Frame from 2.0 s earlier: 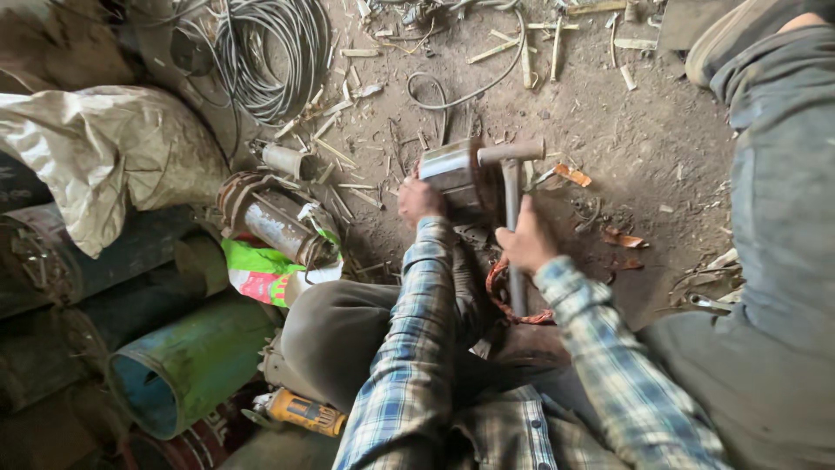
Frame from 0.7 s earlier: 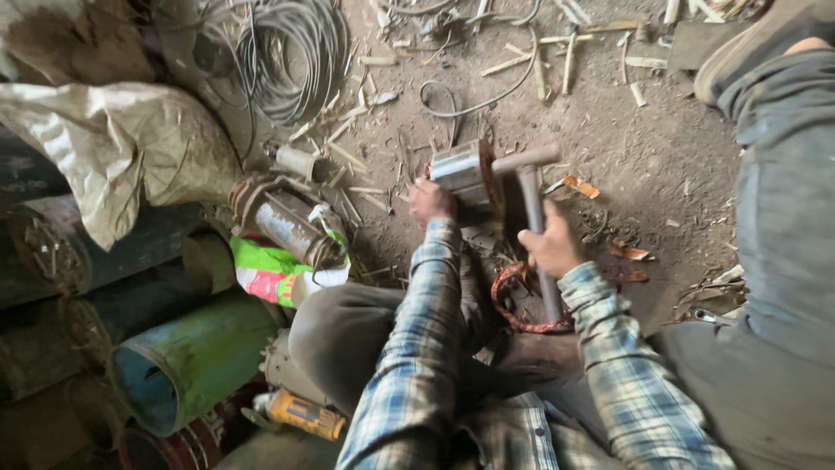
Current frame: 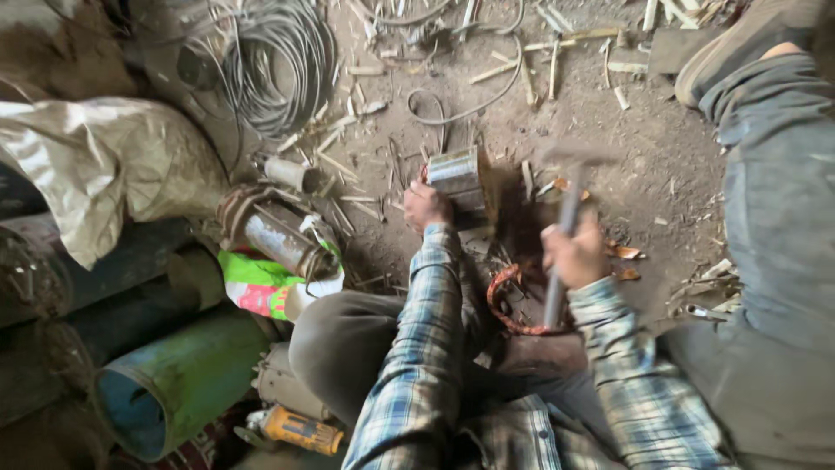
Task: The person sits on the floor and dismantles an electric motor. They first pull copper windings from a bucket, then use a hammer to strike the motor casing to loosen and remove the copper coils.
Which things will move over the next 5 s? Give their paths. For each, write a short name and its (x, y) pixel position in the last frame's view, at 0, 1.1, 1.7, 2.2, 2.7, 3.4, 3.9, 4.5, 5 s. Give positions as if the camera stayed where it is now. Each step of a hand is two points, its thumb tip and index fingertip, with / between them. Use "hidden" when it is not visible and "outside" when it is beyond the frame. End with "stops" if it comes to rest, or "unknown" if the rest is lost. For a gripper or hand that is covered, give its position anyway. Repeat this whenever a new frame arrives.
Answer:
metal-handled hammer: (570, 206) (533, 225) (534, 228) (515, 247) (510, 258) (532, 245) (515, 265) (514, 260) (500, 267)
right hand: (544, 216)/(560, 187) (518, 243)/(534, 211) (519, 244)/(537, 210) (498, 252)/(516, 224) (494, 245)/(539, 205) (518, 252)/(538, 226) (494, 251)/(528, 226) (507, 248)/(532, 226) (527, 247)/(546, 230)

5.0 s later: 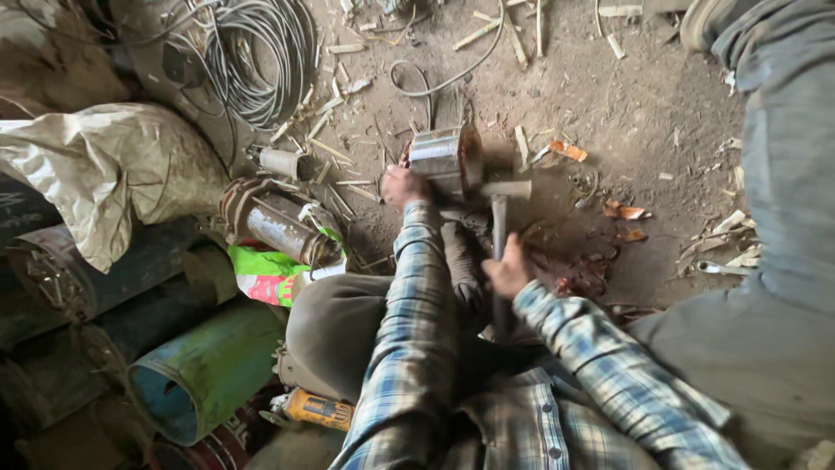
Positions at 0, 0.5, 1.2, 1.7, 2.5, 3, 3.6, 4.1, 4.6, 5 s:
metal-handled hammer: (500, 230) (549, 238) (507, 199) (511, 184) (631, 206) stops
motor stator with copper windings: (445, 162) (448, 162) (446, 161) (454, 157) (492, 135) (509, 121) (510, 126) (510, 129) (573, 121) (572, 125)
left hand: (388, 156)/(402, 164) (391, 156)/(401, 167) (392, 158)/(407, 167) (397, 156)/(406, 162) (375, 169)/(391, 168) (391, 179)/(436, 175) (413, 169)/(437, 167) (463, 162)/(445, 164) (583, 178)/(568, 163) (589, 195)/(591, 170)
right hand: (517, 203)/(537, 184) (533, 190)/(567, 161) (485, 207)/(504, 171) (509, 170)/(549, 137) (557, 232)/(575, 183) outside outside outside outside outside

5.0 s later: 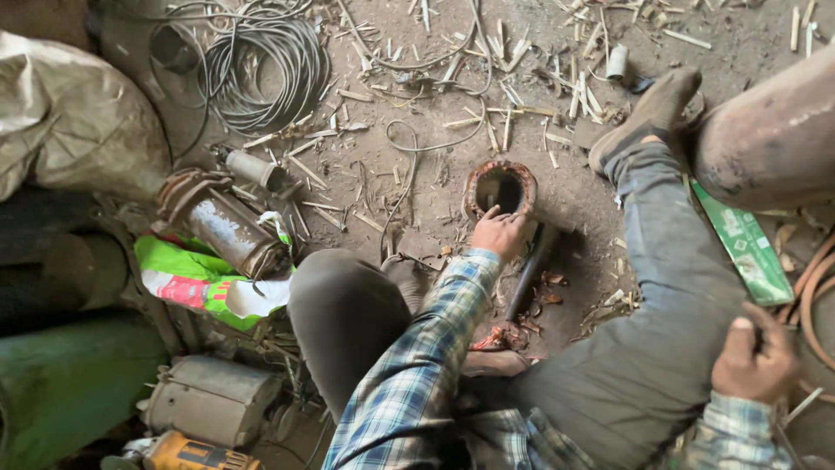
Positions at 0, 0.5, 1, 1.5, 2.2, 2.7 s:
left hand: (527, 227)/(529, 209) (508, 325)/(504, 320) (507, 399)/(507, 387) outside/(522, 457) outside (630, 325)/(625, 294)
right hand: (744, 325)/(743, 313) (740, 359)/(747, 341) (697, 414)/(760, 399) (694, 454)/(720, 432) (699, 462)/(719, 444) (674, 258)/(695, 227)

